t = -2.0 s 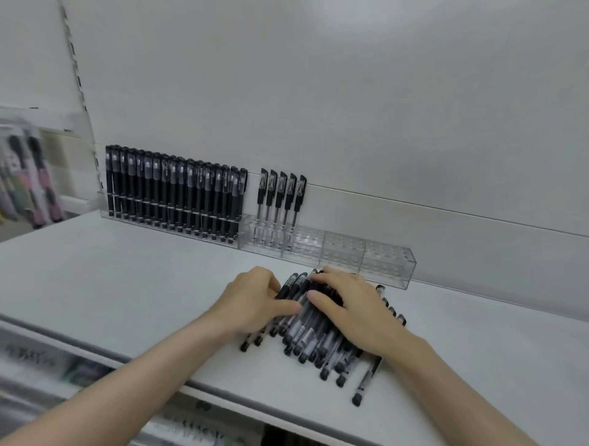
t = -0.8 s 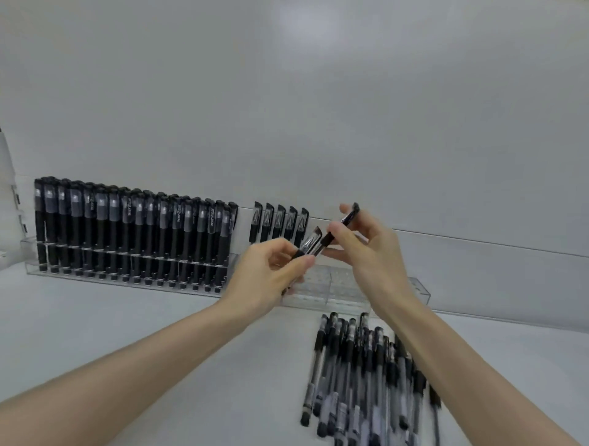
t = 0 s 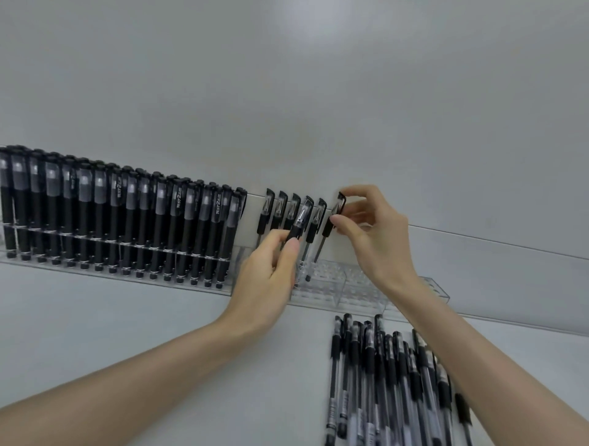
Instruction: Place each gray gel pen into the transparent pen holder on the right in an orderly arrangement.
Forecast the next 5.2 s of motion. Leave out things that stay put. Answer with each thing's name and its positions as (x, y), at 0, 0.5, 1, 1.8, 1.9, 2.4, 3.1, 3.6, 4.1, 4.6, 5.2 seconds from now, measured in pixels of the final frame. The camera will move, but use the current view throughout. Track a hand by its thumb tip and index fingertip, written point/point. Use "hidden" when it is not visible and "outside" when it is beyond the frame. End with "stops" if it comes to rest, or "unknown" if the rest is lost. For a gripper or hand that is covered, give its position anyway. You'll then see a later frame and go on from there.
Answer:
black-capped gel pen: (292, 238) (294, 240) (314, 253) (344, 224) (337, 234) (331, 248) stops
black-capped gel pen: hidden hidden hidden hidden hidden hidden hidden hidden (321, 352) (336, 259) (362, 222)
black-capped gel pen: hidden hidden hidden hidden hidden hidden hidden hidden (324, 377) (335, 268) (303, 247)
left hand: (295, 236)/(305, 245) (294, 240)/(308, 246) (312, 257)/(330, 264) (323, 298)/(320, 280) (322, 298)/(319, 281) (323, 295)/(320, 281) (381, 344)/(347, 317) (374, 374)/(332, 383) (346, 343)/(337, 371) (348, 265)/(346, 270) (306, 245)/(312, 260)
right hand: (332, 215)/(339, 193) (336, 215)/(334, 195) (331, 233)/(336, 214) (358, 204)/(368, 180) (351, 213)/(356, 189) (344, 226)/(343, 205) (378, 302)/(369, 301) (384, 356)/(366, 326) (396, 335)/(377, 304) (357, 235)/(358, 228) (377, 200)/(388, 177)

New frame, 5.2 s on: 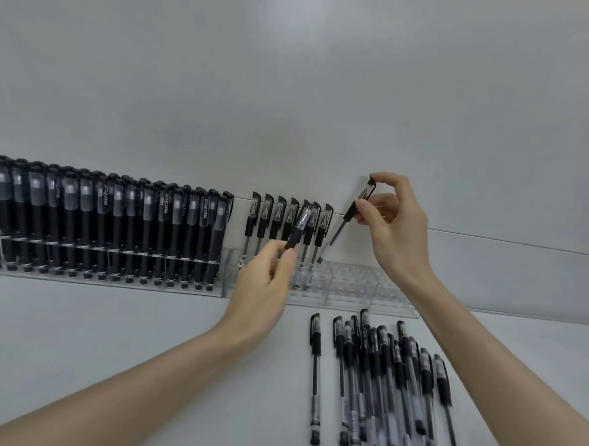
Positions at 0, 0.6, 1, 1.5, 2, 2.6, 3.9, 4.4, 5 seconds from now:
black-capped gel pen: (346, 222) (330, 247) stops
black-capped gel pen: (289, 247) (294, 253) (311, 262) (359, 235) (345, 243) (342, 244) (340, 251) stops
left hand: (292, 246)/(299, 260) (293, 255)/(307, 261) (309, 269)/(319, 267) (324, 290)/(319, 274) (324, 297)/(318, 277) (323, 296)/(316, 277) (374, 364)/(324, 324) (352, 367)/(325, 379) (390, 292)/(391, 299)
right hand: (359, 200)/(368, 178) (337, 224)/(338, 206) (334, 234)/(336, 219) (372, 213)/(386, 184) (353, 221)/(360, 200) (356, 222)/(354, 204) (378, 347)/(360, 321) (379, 349)/(361, 325) (394, 259)/(402, 239)

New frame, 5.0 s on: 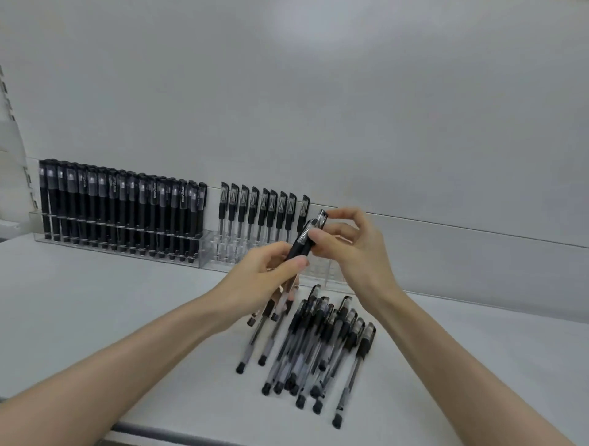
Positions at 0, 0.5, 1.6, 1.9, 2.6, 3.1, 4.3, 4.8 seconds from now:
black-capped gel pen: (298, 255) (320, 209) (309, 226) (308, 232) stops
black-capped gel pen: (283, 269) (271, 231) (274, 238) (274, 238) (295, 250) (315, 233) stops
left hand: (304, 255)/(310, 263) (267, 222)/(282, 232) (269, 234)/(280, 244) (268, 234)/(281, 244) (293, 258)/(295, 248) (287, 259)/(293, 255) (289, 270)/(296, 257) (299, 276)/(284, 267)
right hand: (309, 228)/(323, 213) (328, 188)/(337, 166) (314, 207)/(314, 189) (317, 213)/(311, 195) (307, 222)/(305, 200) (319, 213)/(332, 187) (324, 217)/(320, 197) (316, 255)/(313, 257)

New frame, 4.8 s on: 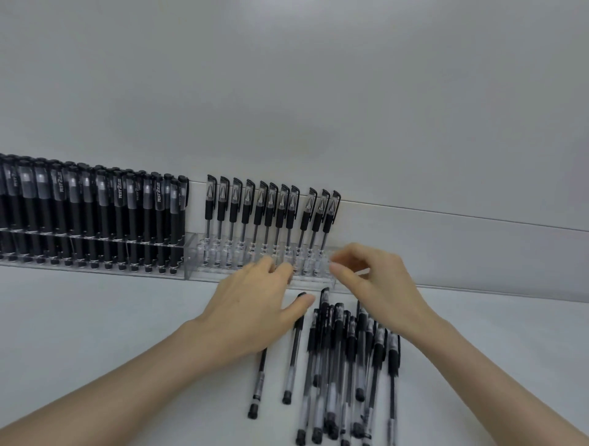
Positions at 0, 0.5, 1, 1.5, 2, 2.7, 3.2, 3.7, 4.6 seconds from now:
black-capped gel pen: hidden hidden (298, 350) (303, 315) (313, 311) (357, 206) (352, 209) (341, 227) hidden
black-capped gel pen: hidden hidden (288, 358) (288, 335) (294, 329) (270, 266) (273, 268) (274, 271) (300, 263)
left hand: (316, 288)/(291, 275) (324, 334)/(302, 290) (321, 339)/(300, 329) (318, 304)/(317, 303) (331, 300)/(329, 296) (288, 237)/(299, 226) (286, 239)/(302, 237) (287, 242)/(304, 241) (298, 259)/(315, 270)
right hand: (330, 260)/(327, 262) (321, 303)/(317, 295) (321, 303)/(316, 298) (322, 271)/(320, 264) (323, 259)/(327, 253) (377, 180)/(379, 158) (370, 186)/(366, 162) (346, 208)/(350, 184) (320, 228)/(325, 213)

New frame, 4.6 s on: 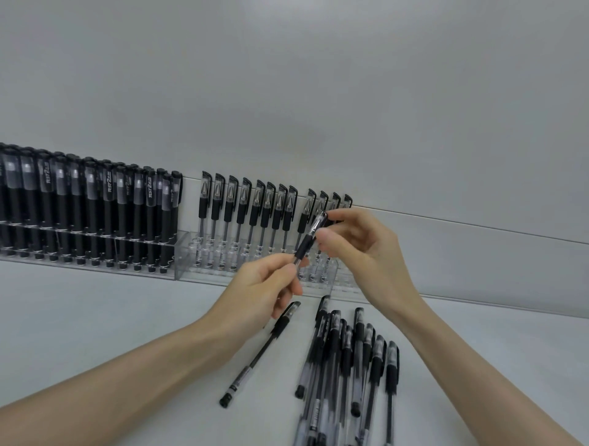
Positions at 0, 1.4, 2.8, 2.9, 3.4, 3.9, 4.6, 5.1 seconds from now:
black-capped gel pen: (294, 267) (347, 237) stops
black-capped gel pen: hidden hidden hidden hidden (340, 314) (383, 220) (365, 234) (361, 236)
black-capped gel pen: hidden hidden hidden hidden (335, 324) (318, 251) (335, 256) (335, 254)
left hand: (292, 263)/(310, 274) (304, 289)/(309, 253) (339, 355)/(312, 341) (337, 352)/(313, 355) (376, 301)/(364, 294) (325, 227)/(341, 233) (333, 253)/(349, 251) (334, 252)/(349, 251)
right hand: (317, 231)/(323, 215) (360, 216)/(359, 193) (354, 343)/(339, 319) (354, 343)/(338, 321) (368, 272)/(367, 263) (412, 195)/(419, 167) (381, 212)/(384, 192) (375, 213)/(372, 195)

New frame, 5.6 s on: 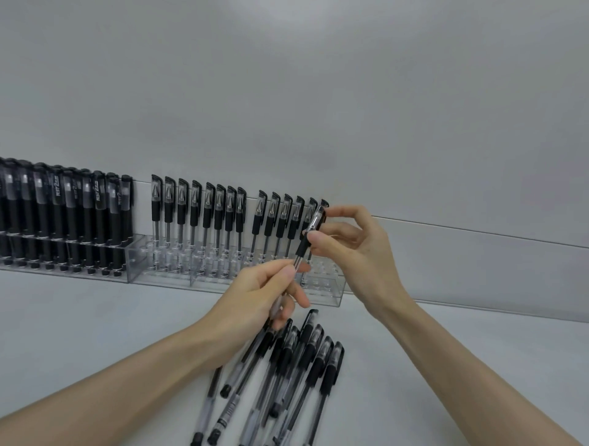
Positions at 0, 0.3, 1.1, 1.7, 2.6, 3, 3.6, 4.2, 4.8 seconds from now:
black-capped gel pen: (298, 260) (331, 233) (325, 245) stops
black-capped gel pen: hidden hidden hidden (271, 315) (362, 214) (345, 228) (339, 239) (341, 239) (342, 252)
black-capped gel pen: hidden hidden hidden (256, 344) (258, 293) (266, 285) (265, 270) (271, 269) (280, 263)
left hand: (294, 265)/(313, 265) (298, 281)/(301, 272) (307, 329)/(285, 299) (304, 290)/(296, 282) (278, 258)/(288, 246) (286, 255)/(296, 241) (281, 247)/(296, 236) (285, 248)/(301, 235) (287, 254)/(306, 255)
right hand: (309, 233)/(322, 214) (339, 208)/(356, 184) (332, 220)/(333, 203) (312, 261)/(311, 258) (383, 191)/(389, 165) (358, 206)/(357, 182) (354, 215)/(349, 195) (355, 214)/(349, 196) (323, 218)/(324, 204)

